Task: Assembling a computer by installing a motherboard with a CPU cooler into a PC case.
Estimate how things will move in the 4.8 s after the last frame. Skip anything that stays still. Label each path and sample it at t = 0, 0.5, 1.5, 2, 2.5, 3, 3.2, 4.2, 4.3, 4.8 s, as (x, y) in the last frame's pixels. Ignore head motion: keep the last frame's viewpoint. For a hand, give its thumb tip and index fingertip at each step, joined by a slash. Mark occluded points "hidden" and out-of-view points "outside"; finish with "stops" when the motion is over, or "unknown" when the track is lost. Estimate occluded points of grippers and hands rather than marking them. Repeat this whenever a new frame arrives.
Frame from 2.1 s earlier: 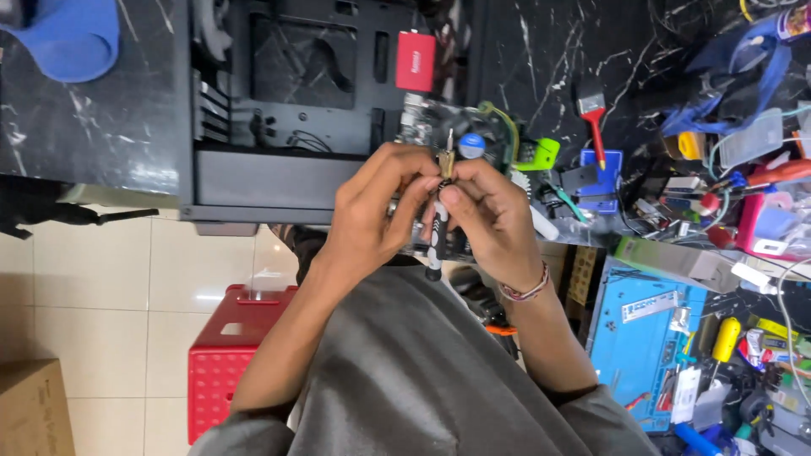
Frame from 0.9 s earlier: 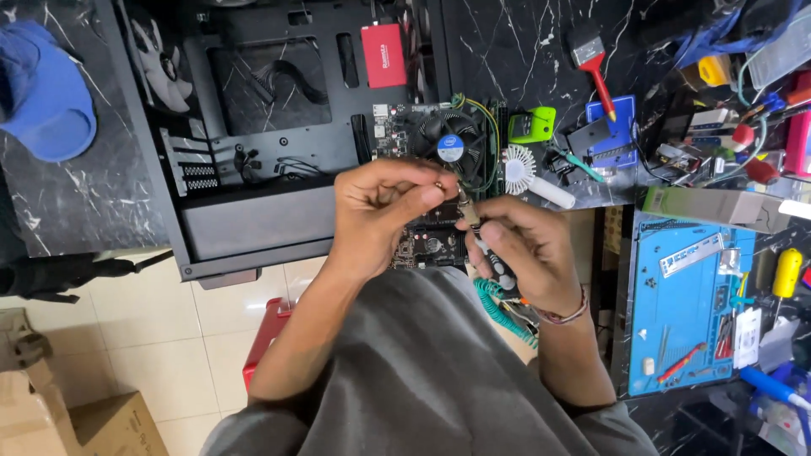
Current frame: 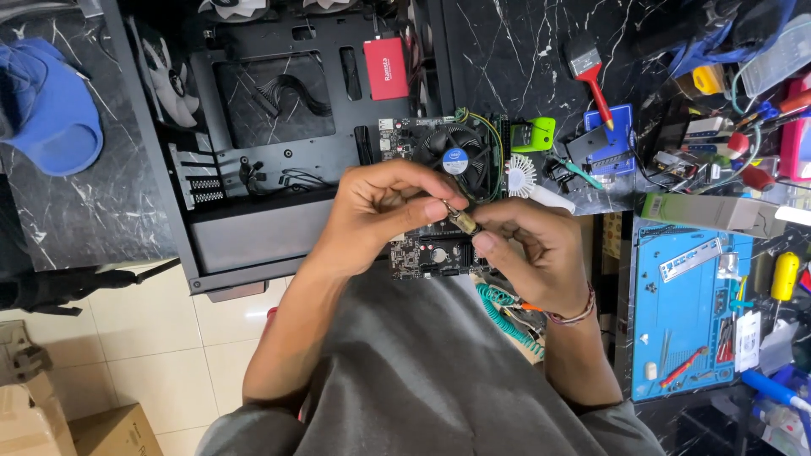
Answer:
black and grey precision screwdriver: (474, 231) (469, 239) (464, 229) (472, 211) (496, 217) (465, 221) (462, 219) (447, 231) (447, 229) (434, 226)
tiny metal screw: (445, 201) (436, 208) (405, 178) (397, 171) hidden hidden hidden hidden hidden hidden
left hand: (448, 209)/(449, 193) (438, 216)/(439, 200) (401, 184)/(407, 168) (396, 180)/(402, 162) (381, 178)/(373, 154) (386, 179)/(375, 152) stops
right hand: (484, 234)/(471, 223) (473, 239)/(461, 230) (469, 253)/(463, 214) (483, 228)/(498, 219) (498, 218)/(524, 201) (459, 225)/(478, 211) (454, 222)/(471, 210) (425, 241)/(462, 217) (421, 241)/(467, 218) (437, 235)/(457, 216)

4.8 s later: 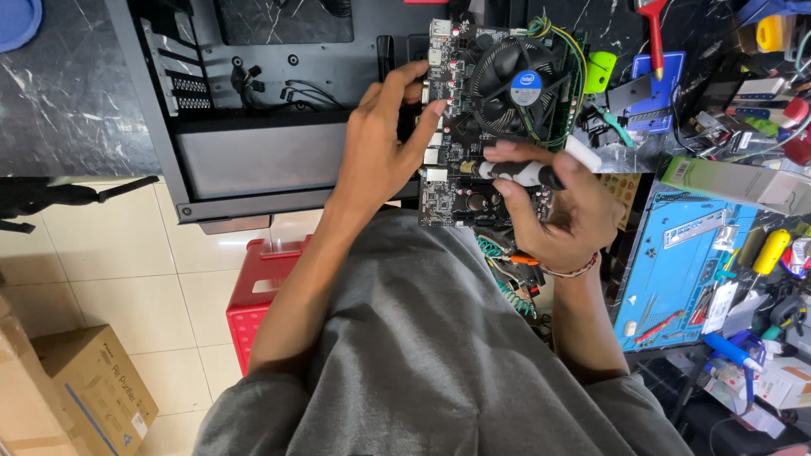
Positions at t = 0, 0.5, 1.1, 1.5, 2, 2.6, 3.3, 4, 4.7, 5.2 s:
black and grey precision screwdriver: (508, 171) (507, 176) (511, 175) (581, 137) (583, 139) (582, 140) (580, 144) (599, 158) (608, 170) (603, 164)
left hand: (439, 107)/(424, 68) (439, 108)/(424, 69) (438, 107)/(425, 67) (481, 176)/(477, 140) (507, 171)/(517, 158) (509, 150)/(509, 150) (514, 152)/(505, 151) (483, 160)/(481, 157) (487, 171)/(485, 168) (492, 198)/(475, 139)
right hand: (500, 181)/(556, 160) (504, 180)/(552, 174) (508, 177)/(566, 170) (618, 131)/(695, 109) (618, 133)/(679, 109) (608, 131)/(673, 116) (610, 137)/(673, 126) (645, 157)/(695, 139) (642, 169)/(723, 166) (643, 170)/(721, 147)

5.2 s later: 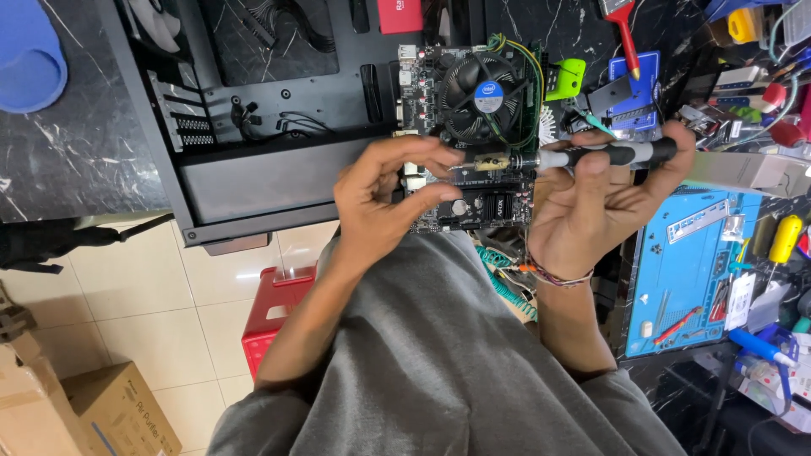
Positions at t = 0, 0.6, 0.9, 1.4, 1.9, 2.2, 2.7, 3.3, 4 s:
black and grey precision screwdriver: (568, 157) (515, 172) (501, 175) (496, 177) (489, 178) (480, 177) (480, 175) (487, 174) (479, 172)
left hand: (459, 195)/(433, 142) (410, 135)/(416, 122) stops
right hand: (603, 159)/(675, 131) (517, 178)/(584, 167) (503, 182)/(556, 174) (497, 185)/(545, 177) (482, 188)/(533, 175) (480, 187)/(517, 167) (470, 187)/(515, 159) (480, 182)/(533, 162) (472, 181)/(518, 155)

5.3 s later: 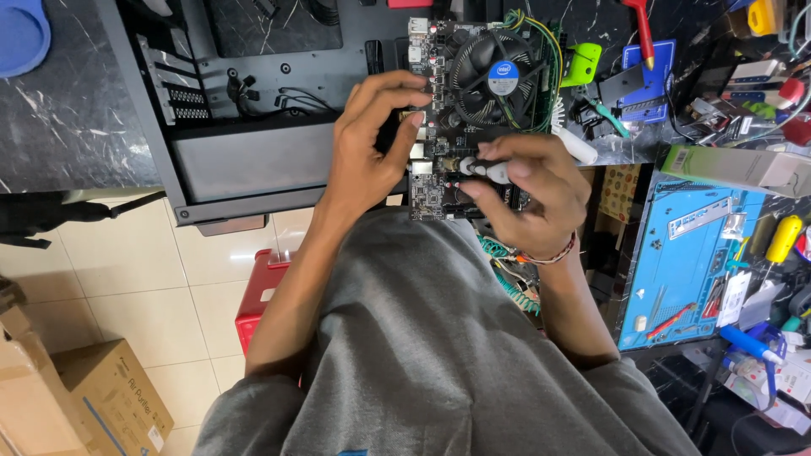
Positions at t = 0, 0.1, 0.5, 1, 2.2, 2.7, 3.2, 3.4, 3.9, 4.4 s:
black and grey precision screwdriver: (487, 168) (485, 168) (480, 164) (482, 160) (517, 152) (580, 137) (622, 150) (655, 160) (740, 196) (786, 224)
left hand: (420, 113)/(429, 102) (419, 114)/(429, 101) (418, 113)/(427, 102) (418, 114)/(427, 103) (417, 116)/(427, 103) (475, 177)/(470, 147) (535, 167)/(533, 168) (610, 180)/(606, 185) (744, 233)/(744, 223) (798, 260)/(785, 252)
right hand: (465, 184)/(514, 163) (484, 177)/(508, 166) (469, 173)/(500, 159) (487, 171)/(508, 142) (512, 152)/(586, 129) (606, 132)/(677, 99) (651, 160)/(748, 119) (677, 175)/(787, 139) (754, 207)/outside (789, 232)/outside

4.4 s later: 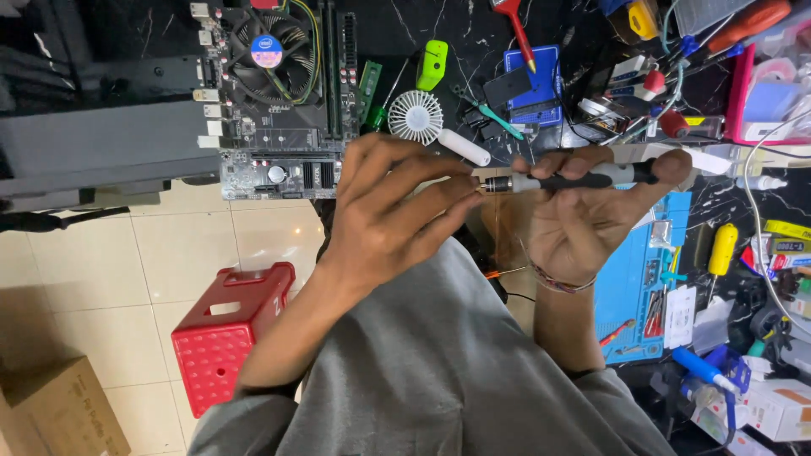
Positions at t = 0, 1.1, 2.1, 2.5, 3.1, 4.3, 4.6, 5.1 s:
black and grey precision screwdriver: (553, 181) (440, 162) (353, 122) (358, 123) (350, 123) (195, 104) (185, 105) (232, 90)
motherboard with Intel CPU cooler: (281, 105) (281, 105) (281, 105) (281, 105) (281, 105) (249, 90) (240, 89) (237, 83)
left hand: (480, 193)/(470, 186) (350, 175)/(352, 175) (163, 119)/(176, 109) (181, 126)/(186, 115) (136, 101)/(116, 66) (141, 79)/(156, 63) (141, 81)/(154, 66) (187, 121)/(187, 111)
right hand: (562, 191)/(656, 169) (456, 172)/(512, 141) (364, 130)/(428, 81) (371, 132)/(442, 86) (356, 126)/(429, 89) (225, 109)/(194, 72) (218, 113)/(178, 78) (264, 94)/(233, 54)

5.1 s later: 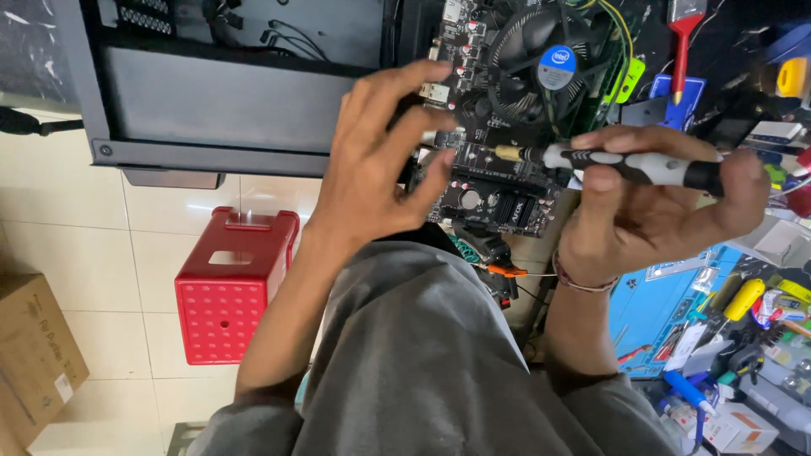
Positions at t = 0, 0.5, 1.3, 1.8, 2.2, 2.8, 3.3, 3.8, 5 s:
black and grey precision screwdriver: (593, 160) (623, 171) (591, 162) (550, 163) (530, 171) (503, 173) (506, 168) stops
left hand: (446, 147)/(447, 133) (448, 161)/(450, 157) (425, 155)/(425, 71) (395, 130)/(412, 56) (396, 132)/(414, 60) (391, 137)/(411, 63) (391, 137)/(408, 64) stops
right hand: (611, 165)/(729, 170) (638, 180)/(765, 174) (604, 170)/(730, 168) (556, 171)/(657, 180) (526, 179)/(626, 191) (491, 176)/(574, 173) (493, 167)/(582, 161) (503, 181)/(581, 159) (500, 188)/(590, 149)

